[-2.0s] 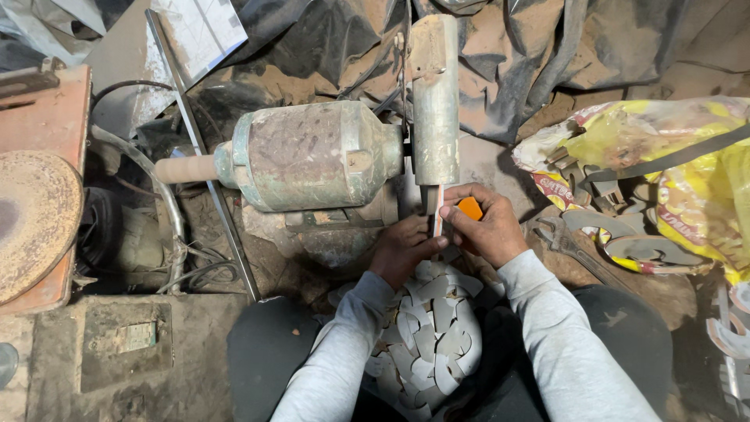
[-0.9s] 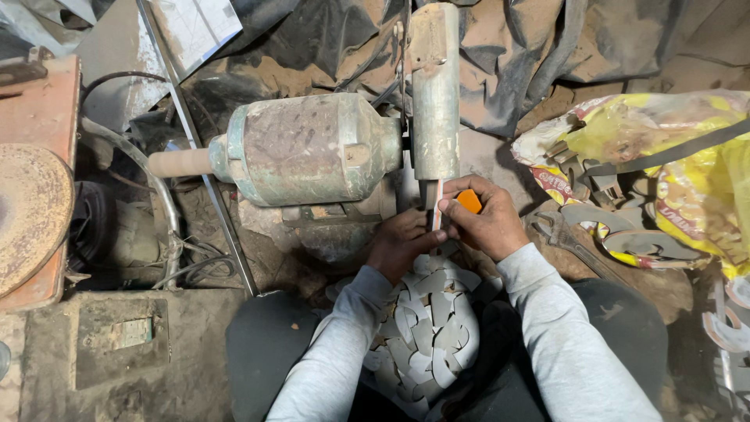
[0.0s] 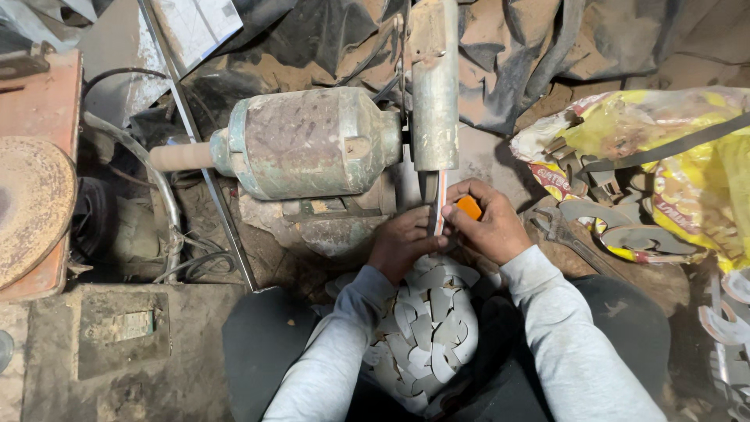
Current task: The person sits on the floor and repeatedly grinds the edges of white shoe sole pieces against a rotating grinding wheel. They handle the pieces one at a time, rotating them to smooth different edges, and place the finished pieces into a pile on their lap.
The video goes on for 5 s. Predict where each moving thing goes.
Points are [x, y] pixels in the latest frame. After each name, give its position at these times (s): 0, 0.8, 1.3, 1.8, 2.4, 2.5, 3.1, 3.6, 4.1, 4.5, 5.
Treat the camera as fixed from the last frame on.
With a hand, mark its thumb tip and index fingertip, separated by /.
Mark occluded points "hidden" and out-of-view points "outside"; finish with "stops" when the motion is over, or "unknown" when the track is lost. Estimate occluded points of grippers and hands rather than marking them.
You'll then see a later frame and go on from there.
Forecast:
white curved sole piece: [439, 205] [437, 212] [444, 212] [444, 205] [437, 209] [437, 209] [442, 209] [439, 208] [444, 204] [438, 208] [462, 223]
orange curved template: [469, 207] [466, 218] [475, 224] [489, 217] [469, 203] [470, 202] [470, 207] [469, 202] [472, 206] [470, 198] [487, 259]
left hand: [443, 242]/[445, 218] [440, 256]/[440, 235] [441, 260]/[447, 249] [449, 252]/[438, 217] [442, 242]/[446, 214] [441, 242]/[446, 215] [444, 249]/[447, 215] [442, 245]/[445, 214] [446, 250]/[447, 215] [443, 240]/[448, 217] [449, 268]/[430, 226]
right hand: [445, 209]/[446, 201] [444, 223]/[447, 217] [458, 222]/[458, 204] [467, 213]/[469, 198] [444, 207]/[443, 193] [444, 206]/[443, 192] [445, 212]/[446, 201] [443, 207]/[444, 196] [446, 212]/[448, 200] [443, 203]/[446, 189] [459, 240]/[452, 223]

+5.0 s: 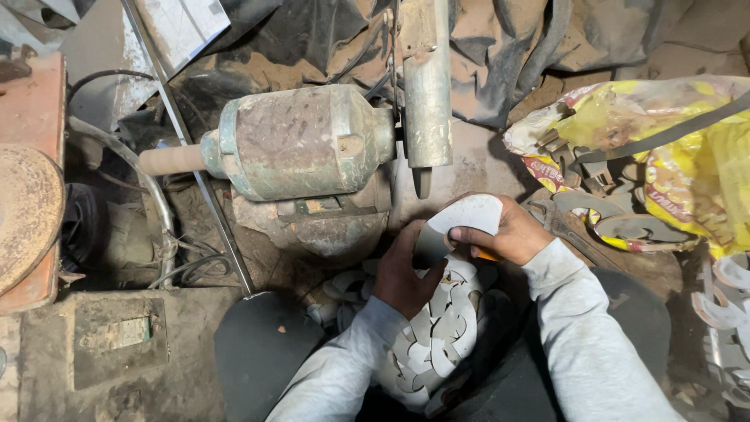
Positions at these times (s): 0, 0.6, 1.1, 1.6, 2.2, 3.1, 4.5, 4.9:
white curved sole piece: [457, 218] [434, 206] [433, 202] [432, 252] [421, 275] [402, 257] [408, 265] [409, 264]
orange curved template: [483, 253] [465, 194] [463, 193] [522, 212] [435, 272] [433, 248] [438, 255] [445, 256]
left hand: [445, 264]/[425, 222] [441, 238]/[442, 208] [435, 238]/[438, 212] [413, 287]/[410, 245] [418, 306]/[432, 260] [401, 284]/[400, 235] [411, 292]/[420, 245] [408, 294]/[415, 244]
right hand: [454, 235]/[447, 218] [440, 198]/[441, 186] [436, 198]/[438, 184] [509, 225]/[513, 213] [441, 283]/[426, 253] [443, 275]/[442, 230] [438, 268]/[432, 240] [488, 213]/[471, 204]

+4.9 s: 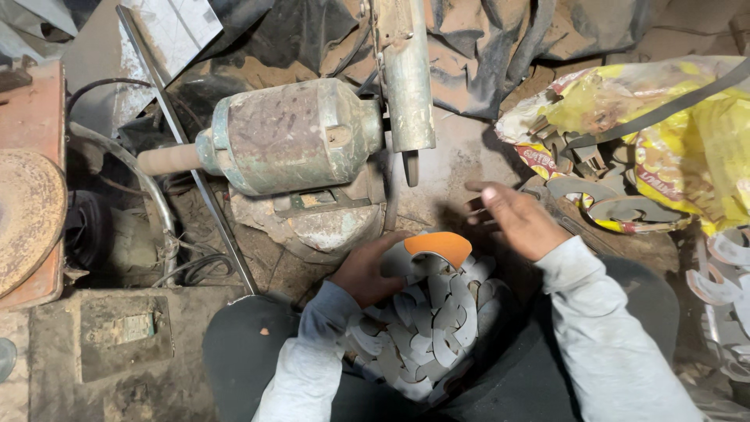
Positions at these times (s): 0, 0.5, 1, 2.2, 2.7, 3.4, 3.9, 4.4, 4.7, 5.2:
orange curved template: [439, 245] [437, 245] [439, 246] hidden [681, 270] [480, 221] [451, 204] [446, 189] stops
white curved sole piece: hidden hidden hidden hidden hidden [443, 229] [432, 193] [424, 194] stops
left hand: [405, 283]/[410, 234] [402, 284]/[413, 238] [402, 284]/[411, 236] [426, 338]/[433, 309] [431, 302]/[419, 272] [442, 271]/[432, 235] [435, 240]/[430, 207] [432, 228]/[432, 199] [434, 237]/[431, 205] [432, 231]/[433, 199]
right hand: [480, 200]/[464, 193] [439, 262]/[432, 232] [442, 263]/[435, 233] [722, 378]/[729, 357] [695, 298]/[677, 254] [464, 222]/[450, 210] [436, 204]/[433, 194] [430, 190]/[429, 181] stops

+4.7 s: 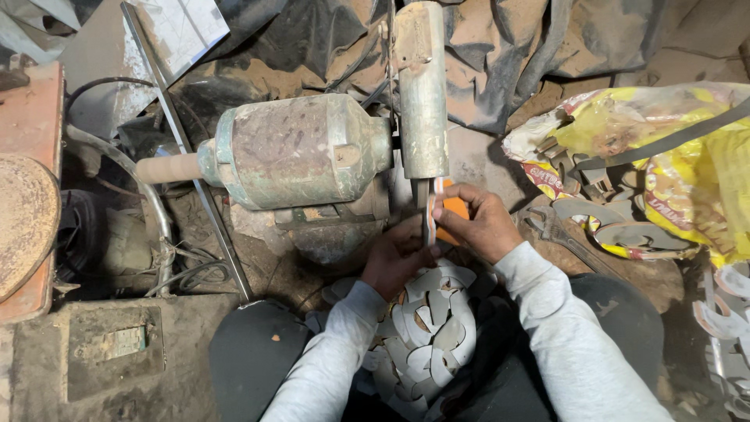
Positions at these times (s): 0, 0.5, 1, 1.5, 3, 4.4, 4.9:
orange curved template: [454, 207] [454, 206] [453, 212] [456, 208] [456, 204] [467, 249] [453, 221]
white curved sole piece: [431, 212] [431, 211] [431, 216] [433, 212] [432, 212] [447, 212] [433, 211]
right hand: [437, 215]/[435, 204] [437, 209]/[437, 201] [437, 217]/[436, 206] [438, 210]/[438, 200] [439, 204]/[440, 196] [460, 219]/[451, 213] [440, 213]/[435, 202]

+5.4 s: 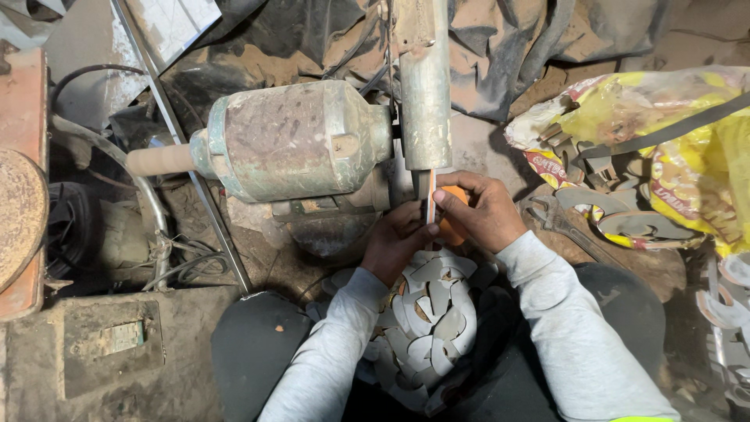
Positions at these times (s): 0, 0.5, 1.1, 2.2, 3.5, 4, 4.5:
orange curved template: [452, 209] [455, 222] [453, 207] [454, 207] [446, 259] [472, 228] [497, 196]
white curved sole piece: [430, 199] [434, 205] [431, 198] [430, 199] [427, 199] [469, 211] hidden
left hand: [435, 229]/[438, 207] [437, 243]/[435, 211] [435, 231]/[438, 210] [435, 228]/[440, 209] [434, 235]/[438, 210] [446, 265]/[436, 230] [399, 302]/[401, 285]
right hand: [438, 197]/[432, 186] [444, 212]/[438, 205] [438, 197]/[433, 189] [438, 193]/[437, 191] [438, 195]/[435, 193] [481, 218]/[485, 209] unknown

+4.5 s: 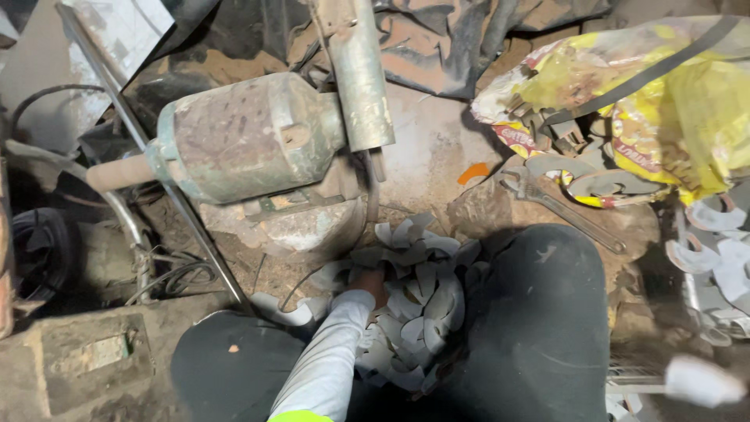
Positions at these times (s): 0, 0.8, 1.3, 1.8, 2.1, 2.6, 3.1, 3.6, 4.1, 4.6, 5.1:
orange curved template: [472, 173] hidden hidden [459, 155] [466, 160] [432, 260] [394, 245] [344, 227] [294, 209] [296, 213] [297, 220]
grey-white curved sole piece: hidden hidden hidden hidden hidden hidden [379, 243] [367, 205] hidden hidden hidden
left hand: [388, 289]/[389, 273] [432, 299]/[419, 295] [426, 307]/[416, 302] [441, 291]/[432, 283] [442, 285]/[434, 274] [437, 281]/[425, 267] [406, 266]/[394, 254] [355, 239]/[350, 226] [306, 221]/[283, 196] [320, 232]/[291, 206] [307, 238]/[295, 222]

